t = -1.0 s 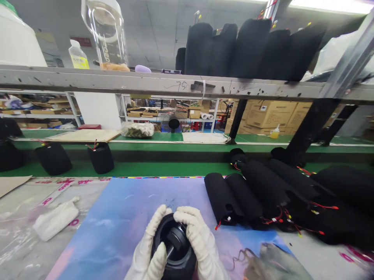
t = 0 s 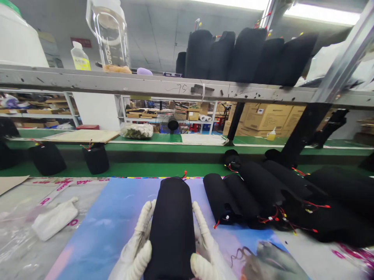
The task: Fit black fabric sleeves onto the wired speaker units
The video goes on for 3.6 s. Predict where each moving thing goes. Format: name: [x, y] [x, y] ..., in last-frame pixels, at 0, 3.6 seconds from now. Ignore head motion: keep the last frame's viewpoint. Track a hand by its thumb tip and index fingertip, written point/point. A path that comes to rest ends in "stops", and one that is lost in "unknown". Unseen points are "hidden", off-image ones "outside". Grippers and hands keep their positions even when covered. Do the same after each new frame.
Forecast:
black fabric-sleeved speaker unit: [172, 229] [185, 234]
left hand: [153, 235]/[147, 202] [183, 251]/[179, 257]
right hand: [192, 254]/[190, 204] [188, 260]/[185, 249]

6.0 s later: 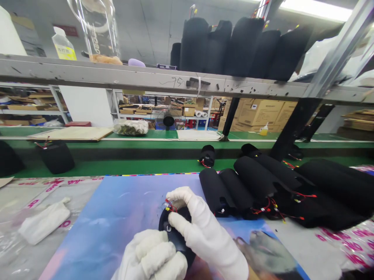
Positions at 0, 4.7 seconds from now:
black fabric-sleeved speaker unit: [176, 233] [181, 242]
left hand: [176, 247]/[173, 272] [158, 227]/[170, 215]
right hand: [177, 218]/[168, 199] [198, 224]/[184, 215]

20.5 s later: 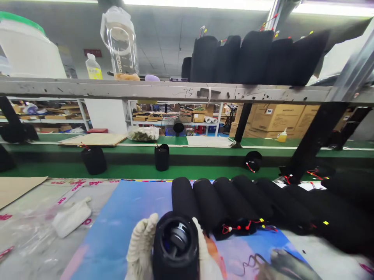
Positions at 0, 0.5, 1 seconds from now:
black fabric-sleeved speaker unit: [176, 247] [186, 255] [186, 258]
left hand: [153, 244]/[154, 220] [160, 229]/[162, 213] [167, 237]/[171, 224]

